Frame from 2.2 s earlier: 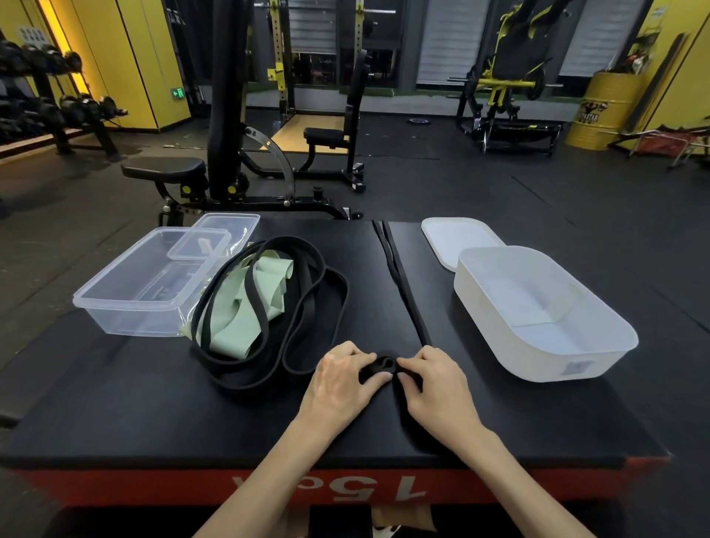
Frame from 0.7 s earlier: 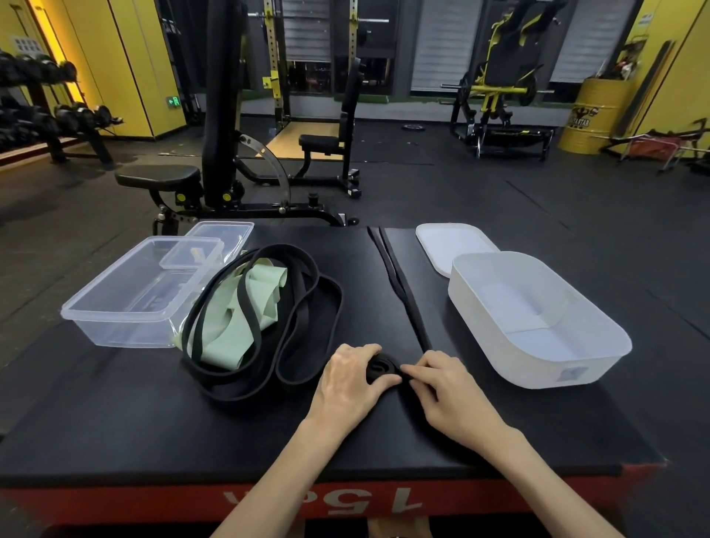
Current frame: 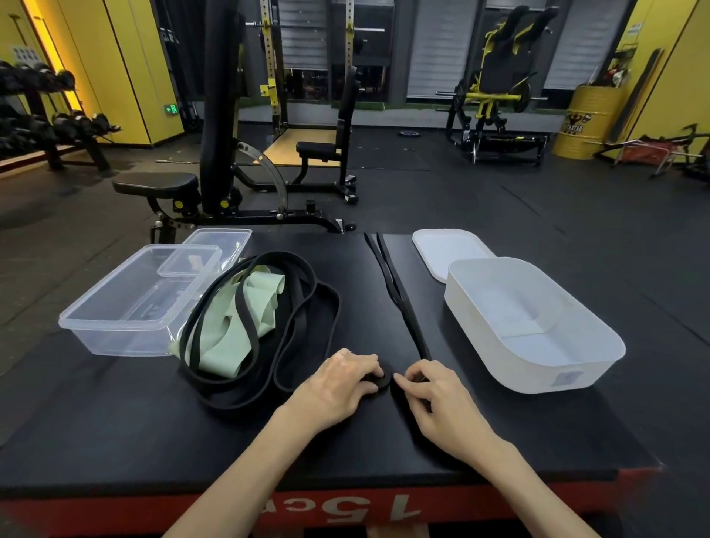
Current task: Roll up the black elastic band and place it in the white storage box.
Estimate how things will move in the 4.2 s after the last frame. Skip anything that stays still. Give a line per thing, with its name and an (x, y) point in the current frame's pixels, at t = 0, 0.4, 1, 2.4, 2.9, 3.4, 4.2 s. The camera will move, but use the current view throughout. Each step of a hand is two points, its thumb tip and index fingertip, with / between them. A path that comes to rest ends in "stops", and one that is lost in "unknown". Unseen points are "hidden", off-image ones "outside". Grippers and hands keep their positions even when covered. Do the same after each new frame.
left hand: (375, 382)/(381, 365) (375, 382)/(396, 356) (400, 382)/(382, 357) (395, 376)/(387, 348) (398, 379)/(382, 355) (388, 384)/(389, 354) (383, 385)/(400, 353)
right hand: (406, 392)/(391, 381) (411, 387)/(389, 377) (407, 388)/(407, 387) (414, 390)/(404, 371) (409, 393)/(399, 376) (405, 391)/(397, 380) (439, 387)/(427, 374)

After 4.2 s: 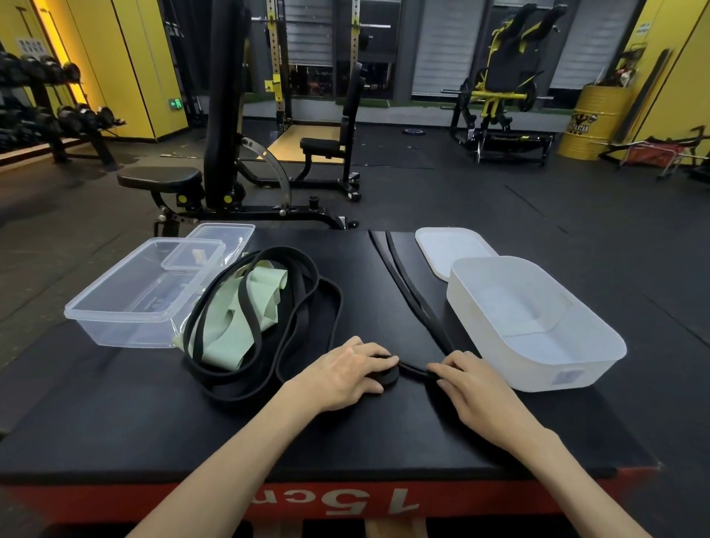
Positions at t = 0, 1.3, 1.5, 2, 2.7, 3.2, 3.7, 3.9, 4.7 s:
left hand: (383, 380)/(401, 349) (391, 378)/(389, 344) (387, 385)/(401, 345) (394, 383)/(391, 347) (397, 376)/(379, 339) (400, 379)/(377, 338) (390, 385)/(403, 348) (396, 379)/(390, 342) (396, 379)/(379, 340)
right hand: (439, 383)/(427, 370) (416, 396)/(400, 382) (421, 397)/(400, 378) (438, 382)/(421, 368) (430, 388)/(416, 368) (419, 396)/(408, 386) (431, 400)/(409, 382) (427, 391)/(411, 374) (438, 402)/(414, 373)

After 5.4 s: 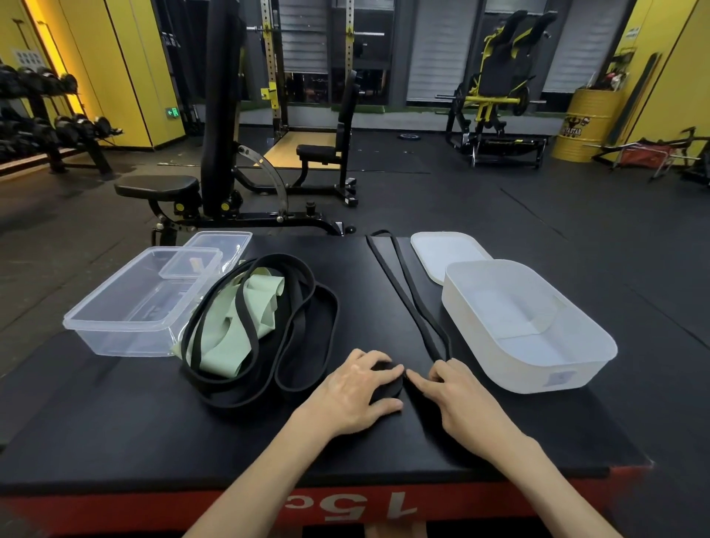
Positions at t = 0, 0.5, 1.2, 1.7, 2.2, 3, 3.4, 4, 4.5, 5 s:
left hand: (403, 398)/(404, 357) (405, 394)/(396, 353) (404, 404)/(397, 358) (398, 397)/(378, 355) (388, 401)/(384, 353) (403, 391)/(383, 352) (394, 390)/(381, 353) (398, 389)/(383, 357) (393, 406)/(392, 357) (399, 396)/(384, 345)
right hand: (444, 403)/(411, 372) (423, 404)/(417, 392) (450, 409)/(416, 374) (411, 394)/(396, 372) (418, 397)/(407, 382) (413, 393)/(405, 375) (428, 399)/(406, 373) (415, 400)/(404, 380) (409, 396)/(392, 379) (413, 386)/(408, 370)

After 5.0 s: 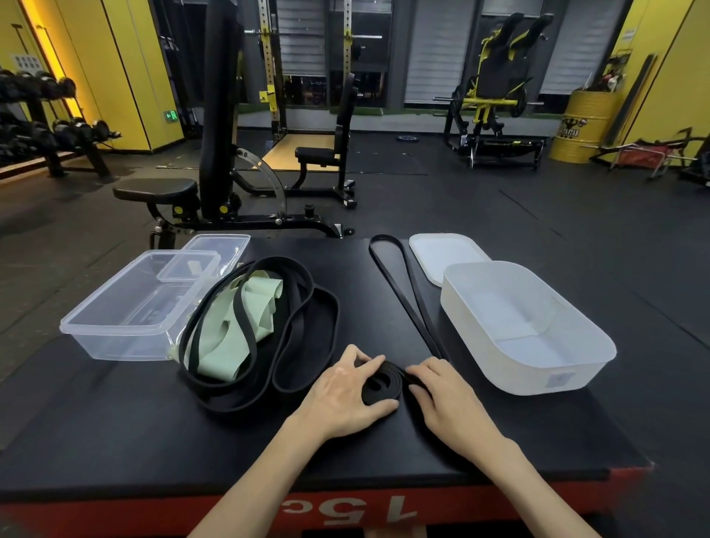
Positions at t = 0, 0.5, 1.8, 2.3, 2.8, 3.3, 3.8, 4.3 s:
left hand: (398, 399)/(383, 348) (402, 393)/(375, 353) (405, 391)/(381, 351) (410, 391)/(397, 352) (406, 392)/(390, 354) (403, 389)/(387, 351) (405, 380)/(386, 353) (397, 394)/(395, 352)
right hand: (412, 389)/(407, 373) (423, 392)/(419, 380) (421, 393)/(416, 376) (430, 381)/(418, 374) (424, 373)/(426, 378) (430, 373)/(424, 377) (426, 389)/(420, 381) (413, 396)/(405, 385)

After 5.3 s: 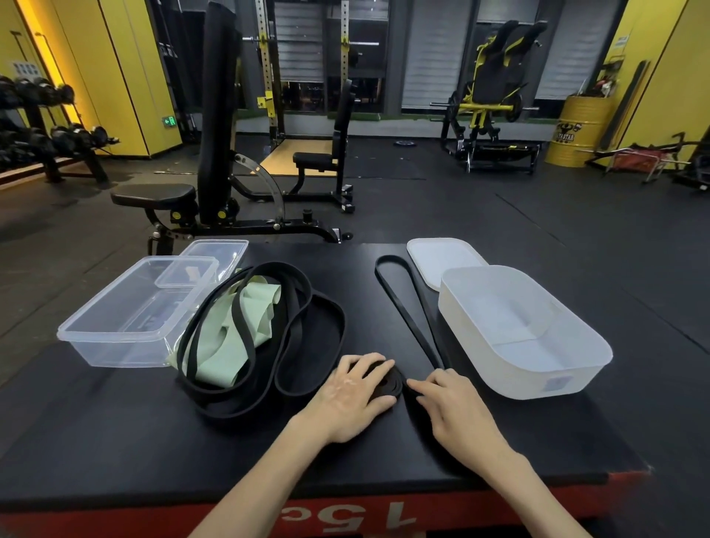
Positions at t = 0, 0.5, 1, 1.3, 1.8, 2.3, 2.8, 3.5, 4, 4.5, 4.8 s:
left hand: (392, 393)/(392, 354) (406, 390)/(391, 356) (403, 396)/(403, 359) (403, 393)/(393, 354) (402, 395)/(400, 357) (392, 401)/(397, 361) (401, 390)/(393, 352) (398, 403)/(398, 356) (402, 389)/(391, 347) (393, 401)/(390, 357) (393, 395)/(385, 353)
right hand: (423, 405)/(409, 385) (427, 402)/(414, 384) (432, 401)/(422, 389) (419, 401)/(410, 389) (425, 409)/(421, 396) (423, 408)/(407, 384) (426, 403)/(414, 380) (434, 413)/(413, 379) (425, 410)/(412, 385) (422, 413)/(406, 380) (414, 403)/(414, 388)

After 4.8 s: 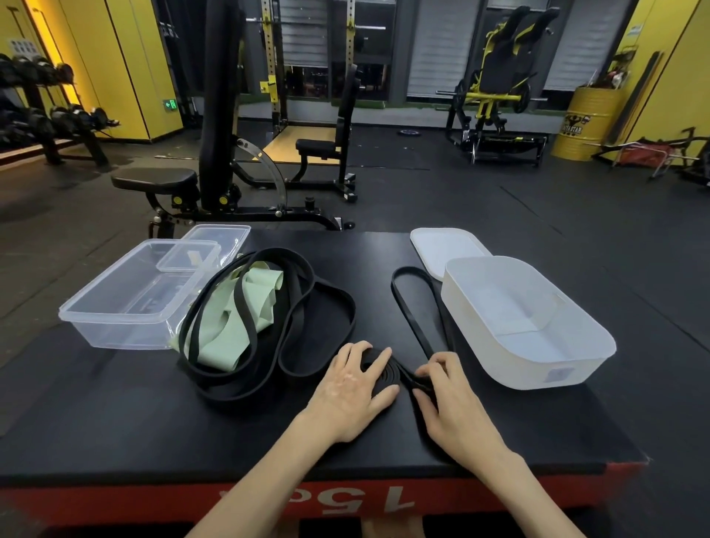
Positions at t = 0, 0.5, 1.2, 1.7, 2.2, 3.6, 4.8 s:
black elastic band: (389, 375) (390, 369) (386, 381) (385, 369) (385, 380) (370, 405) (370, 387)
left hand: (394, 382)/(386, 341) (398, 371)/(373, 339) (393, 396)/(393, 347) (397, 380)/(375, 337) (393, 397)/(383, 346) (375, 424)/(374, 365) (385, 400)/(357, 348)
right hand: (415, 391)/(415, 376) (416, 394)/(406, 381) (414, 395)/(402, 379) (410, 391)/(400, 368) (410, 400)/(405, 378) (405, 408)/(388, 386) (409, 400)/(401, 377)

